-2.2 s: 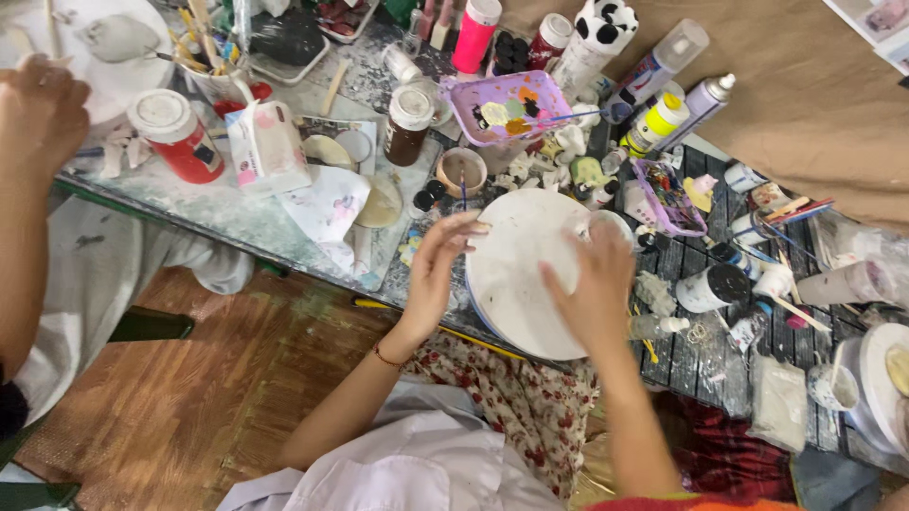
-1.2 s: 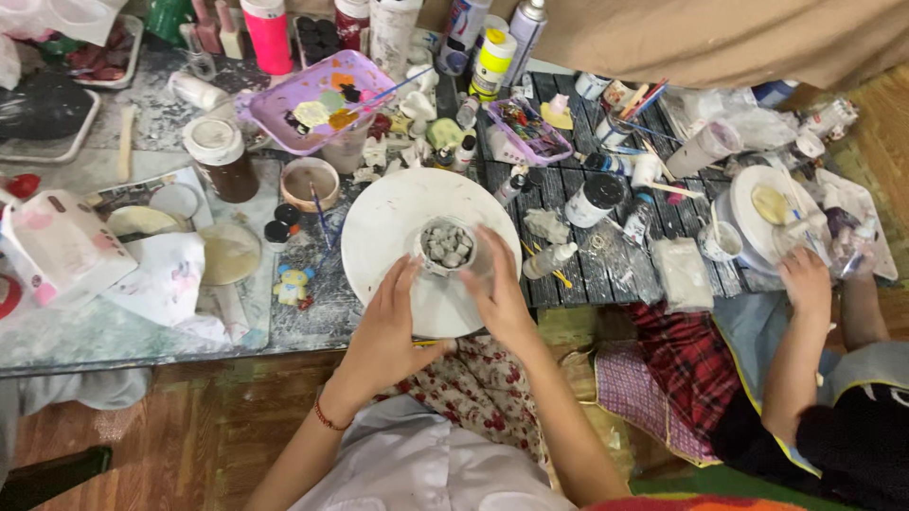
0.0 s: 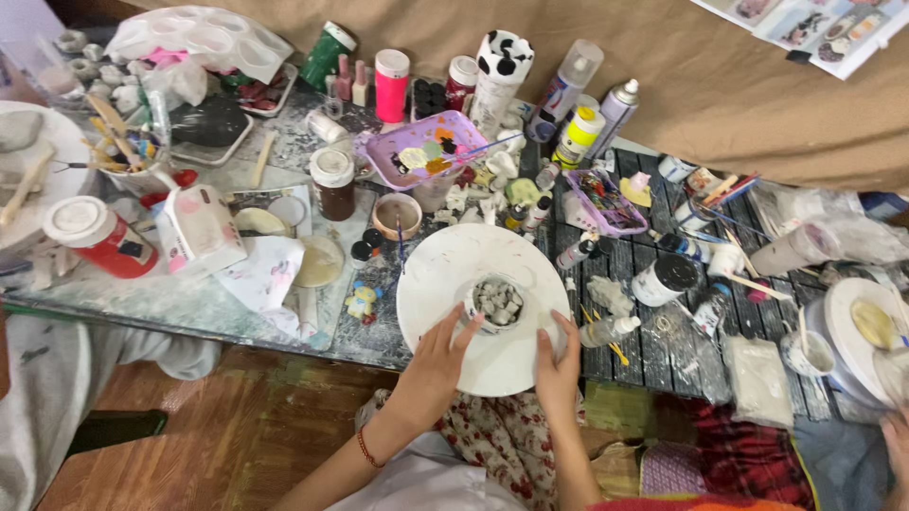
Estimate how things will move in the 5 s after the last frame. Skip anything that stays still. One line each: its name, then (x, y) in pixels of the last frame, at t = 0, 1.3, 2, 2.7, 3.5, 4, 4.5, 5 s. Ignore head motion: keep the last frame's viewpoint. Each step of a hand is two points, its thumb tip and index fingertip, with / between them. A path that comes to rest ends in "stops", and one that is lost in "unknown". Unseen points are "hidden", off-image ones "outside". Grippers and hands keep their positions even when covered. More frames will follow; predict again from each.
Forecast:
round white pottery turntable: (483, 308) (493, 280) stops
left hand: (445, 370)/(477, 313) (451, 348)/(475, 287) (453, 325)/(466, 274) (392, 222)/(398, 164) (362, 94)/(366, 82) (334, 71)/(337, 72) (318, 74)/(314, 84) (282, 133)/(278, 131)
right hand: (543, 329)/(553, 311) (543, 317)/(547, 303) (488, 305)/(496, 263) (423, 211)/(407, 155) (365, 83)/(371, 77) (343, 68)/(352, 64) (342, 68)/(346, 67) (345, 91)/(349, 93)

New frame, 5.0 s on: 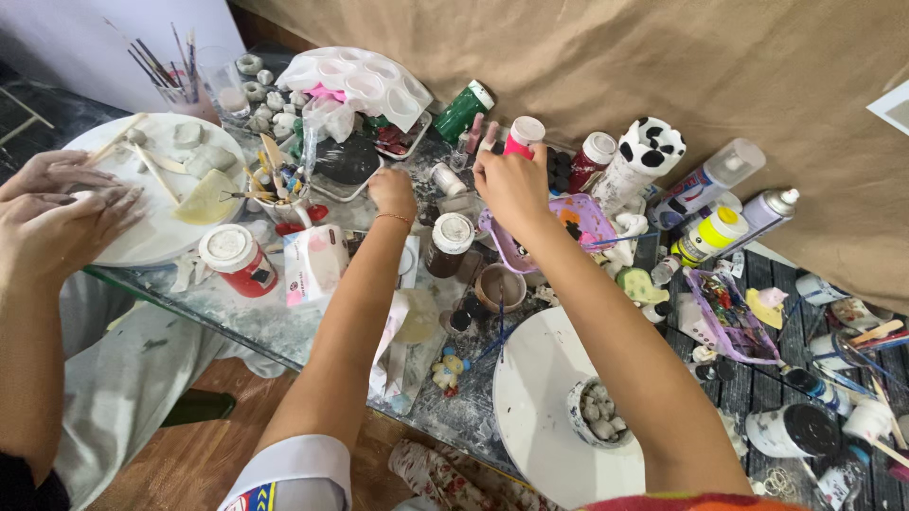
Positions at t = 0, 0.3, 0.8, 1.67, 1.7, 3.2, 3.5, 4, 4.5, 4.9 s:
small cup of gray clay chunks: (601, 412) (601, 412) (601, 412) (601, 412) (601, 412) (601, 412) (601, 412) (595, 387) stops
flat wooden sculpting tool: hidden (416, 139) (625, 274) (601, 397) (599, 396) (604, 369) (607, 356) (607, 357) (606, 366) (612, 379)
left hand: (396, 178)/(393, 174) (415, 171)/(415, 170) (590, 288)/(605, 265) (578, 402)/(587, 391) (578, 399)/(585, 389) (586, 350)/(583, 350) (576, 338)/(576, 337) (571, 342)/(575, 338) (570, 343)/(576, 339) (570, 358)/(580, 357)
right hand: (474, 169)/(478, 172) (484, 177)/(487, 179) (615, 283)/(649, 252) (614, 395)/(615, 386) (614, 393)/(614, 384) (609, 395)/(623, 396) (611, 399)/(628, 397) (602, 390)/(624, 372) (612, 389)/(616, 378) (601, 390)/(612, 383)

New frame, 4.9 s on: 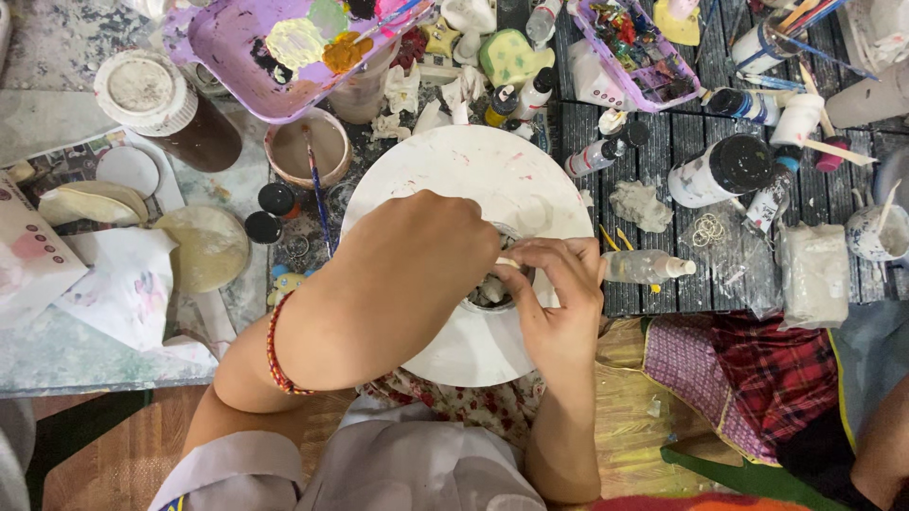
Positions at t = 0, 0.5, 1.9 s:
left hand: (435, 274)/(449, 262) (440, 255)/(434, 253) (452, 306)/(462, 282)
right hand: (501, 269)/(511, 258) (510, 276)/(512, 255) (520, 268)/(529, 266)

